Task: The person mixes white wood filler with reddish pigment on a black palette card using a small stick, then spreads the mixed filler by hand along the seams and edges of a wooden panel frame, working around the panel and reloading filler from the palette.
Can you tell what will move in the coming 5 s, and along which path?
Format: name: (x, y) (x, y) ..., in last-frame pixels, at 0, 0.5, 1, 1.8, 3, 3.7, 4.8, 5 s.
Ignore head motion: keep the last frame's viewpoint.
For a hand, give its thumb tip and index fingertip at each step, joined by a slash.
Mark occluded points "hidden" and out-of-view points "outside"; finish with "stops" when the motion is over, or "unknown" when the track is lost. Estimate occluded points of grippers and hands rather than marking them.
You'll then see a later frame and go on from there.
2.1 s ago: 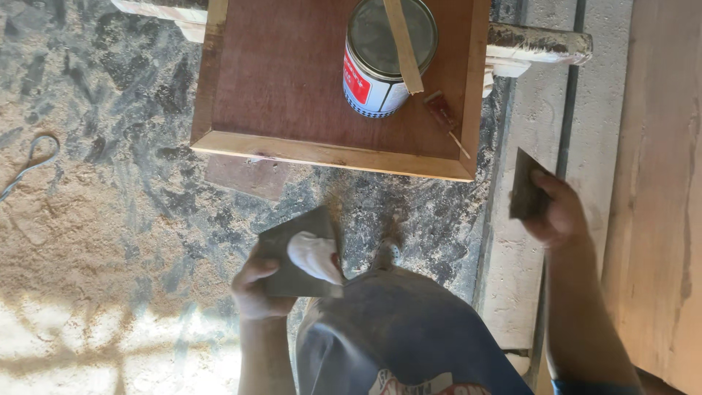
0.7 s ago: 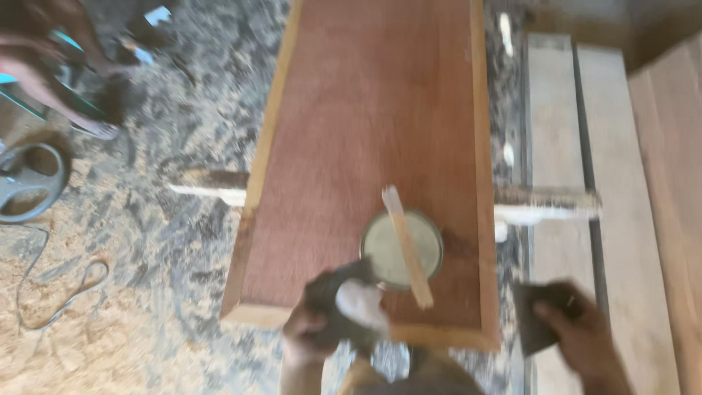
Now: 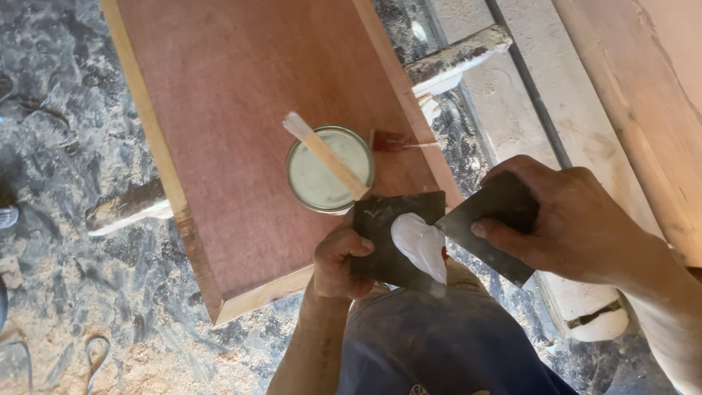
black palette card with filler: (401, 241) (544, 171) (635, 127) outside outside outside outside outside
dark metal scraper card: (494, 227) (628, 168) outside outside outside outside outside outside
left hand: (357, 244)/(390, 201) (513, 171)/(523, 144) (605, 125)/(618, 106) outside outside outside outside outside
right hand: (477, 231)/(487, 186) (608, 172)/(621, 149) outside outside outside outside outside outside

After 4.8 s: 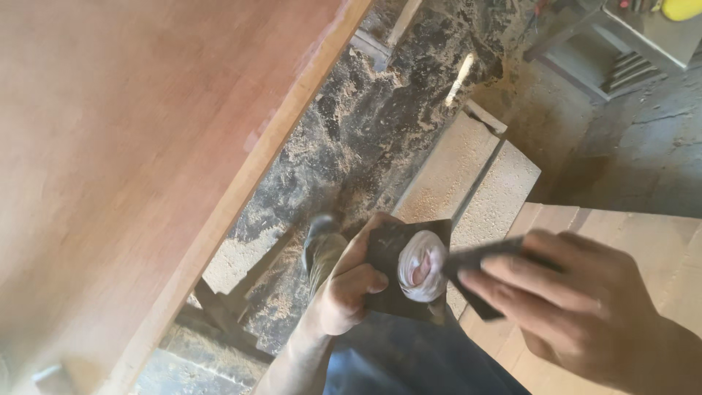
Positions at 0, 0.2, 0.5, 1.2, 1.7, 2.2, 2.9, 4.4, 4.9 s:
black palette card with filler: (409, 268) (415, 218) (433, 94) outside outside outside outside outside outside
dark metal scraper card: (491, 274) (497, 254) (521, 111) (568, 64) outside outside outside outside outside
left hand: (378, 280)/(412, 235) (378, 222)/(412, 182) (386, 81)/(430, 59) outside outside outside outside outside outside
right hand: (502, 319)/(462, 283) (515, 295)/(480, 250) (503, 134)/(519, 94) (572, 61)/(593, 39) outside outside outside outside outside

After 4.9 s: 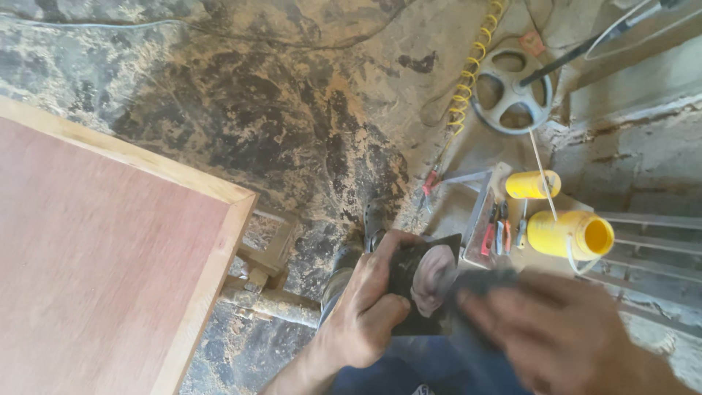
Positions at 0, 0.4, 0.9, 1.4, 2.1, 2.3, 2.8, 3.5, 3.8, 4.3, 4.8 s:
black palette card with filler: (422, 285) (420, 265) (457, 203) (473, 149) (342, 68) (275, 50) (215, 48) (170, 34) (195, 43) (200, 55) (201, 58)
dark metal scraper card: (483, 313) (502, 266) (530, 192) (527, 136) (403, 61) (344, 35) (281, 18) outside (237, 6) (252, 29) (267, 29)
left hand: (406, 317)/(388, 305) (413, 294)/(400, 282) (443, 226)/(440, 172) (458, 179)/(450, 124) (326, 102)/(317, 54) (260, 87)/(248, 37) (209, 93)/(187, 38) (168, 77)/(136, 25) (189, 85)/(163, 42) (203, 96)/(172, 52) (200, 97)/(173, 50)
right hand: (517, 354)/(478, 302) (519, 289)/(478, 258) (551, 212)/(520, 190) (543, 153)/(523, 137) (422, 73)/(405, 62) (368, 48)/(342, 37) (308, 24)/(283, 30) outside/(255, 3) (257, 16)/(236, 8) (269, 16)/(245, 24) (285, 23)/(257, 29)

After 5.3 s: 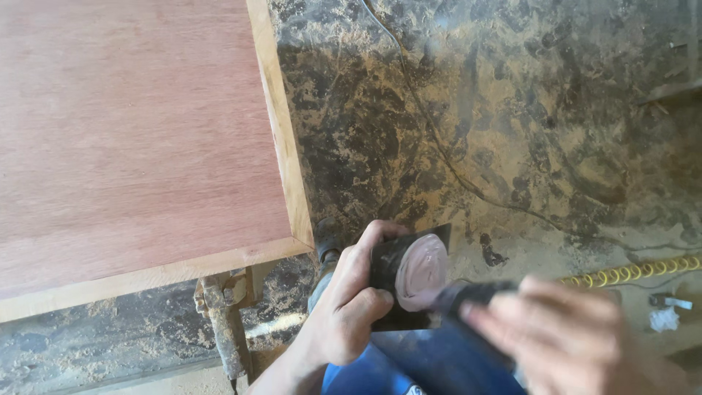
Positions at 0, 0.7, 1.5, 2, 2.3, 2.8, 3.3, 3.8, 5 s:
black palette card with filler: (409, 275) (407, 270) (415, 279) (411, 278) (407, 283) (404, 283) (400, 282) (387, 265) (392, 271)
dark metal scraper card: (480, 313) (485, 297) (467, 307) (465, 320) (460, 296) (464, 313) (455, 335) (448, 299) (458, 267)
left hand: (381, 304)/(413, 248) (378, 293)/(397, 230) (385, 298)/(402, 233) (378, 297)/(397, 236) (376, 303)/(391, 234) (370, 302)/(385, 233) (366, 303)/(392, 238) (358, 284)/(377, 229) (363, 285)/(387, 219)
right hand: (509, 325)/(481, 312) (506, 310)/(484, 296) (484, 329)/(465, 317) (475, 337)/(462, 323) (490, 314)/(461, 288) (473, 335)/(460, 323) (468, 358)/(444, 339) (469, 312)/(451, 296) (474, 298)/(456, 278)

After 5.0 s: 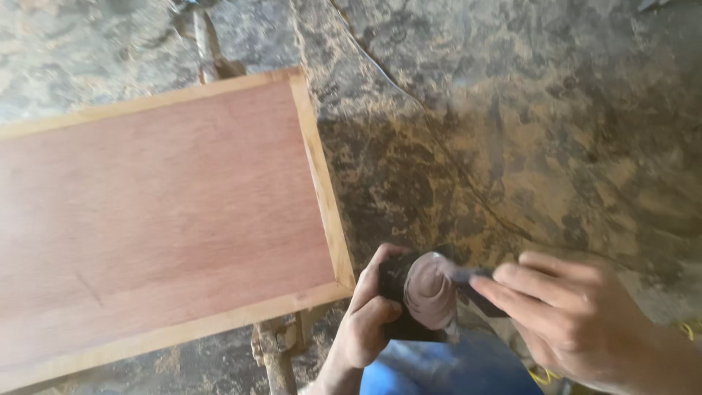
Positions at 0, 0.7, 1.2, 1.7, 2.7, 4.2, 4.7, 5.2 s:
black palette card with filler: (420, 295) (407, 287) (425, 259) (390, 224) (422, 127) (433, 140) (435, 85) (427, 110)
dark metal scraper card: (483, 291) (496, 327) (465, 247) (444, 193) (499, 149) (466, 118) (519, 25) (482, 95)
left hand: (394, 308)/(412, 250) (375, 296)/(399, 246) (375, 258)/(394, 226) (340, 228)/(350, 214) (409, 140)/(397, 123) (400, 122)/(419, 123) (410, 101)/(395, 85) (405, 127)/(395, 110)
right hand: (503, 321)/(481, 301) (528, 344)/(498, 328) unknown

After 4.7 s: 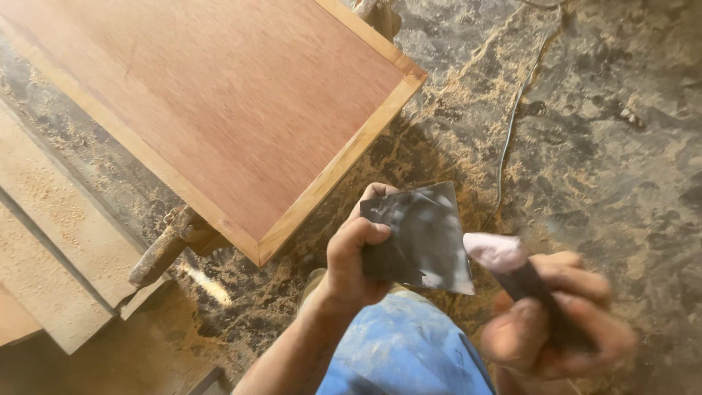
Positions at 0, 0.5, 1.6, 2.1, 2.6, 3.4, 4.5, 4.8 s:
black palette card with filler: (418, 237) (391, 245) (398, 260) (382, 252) (393, 246) (322, 288) (219, 204) (214, 204)
dark metal scraper card: (532, 291) (449, 291) (492, 244) (442, 318) (447, 310) (380, 305) (274, 250) (253, 229)
left hand: (380, 223)/(395, 196) (355, 235)/(372, 212) (367, 253)/(385, 228) (354, 247)/(370, 225) (365, 248)/(378, 227) (296, 281)/(314, 260) (213, 219)/(218, 200) (210, 220)/(213, 199)
right hand: (532, 300)/(558, 294) (447, 308)/(458, 312) (512, 227)/(496, 226) (452, 283)/(439, 280) (463, 279)/(451, 280) (387, 321)/(386, 309) (275, 249)/(275, 247) (252, 250)/(246, 243)

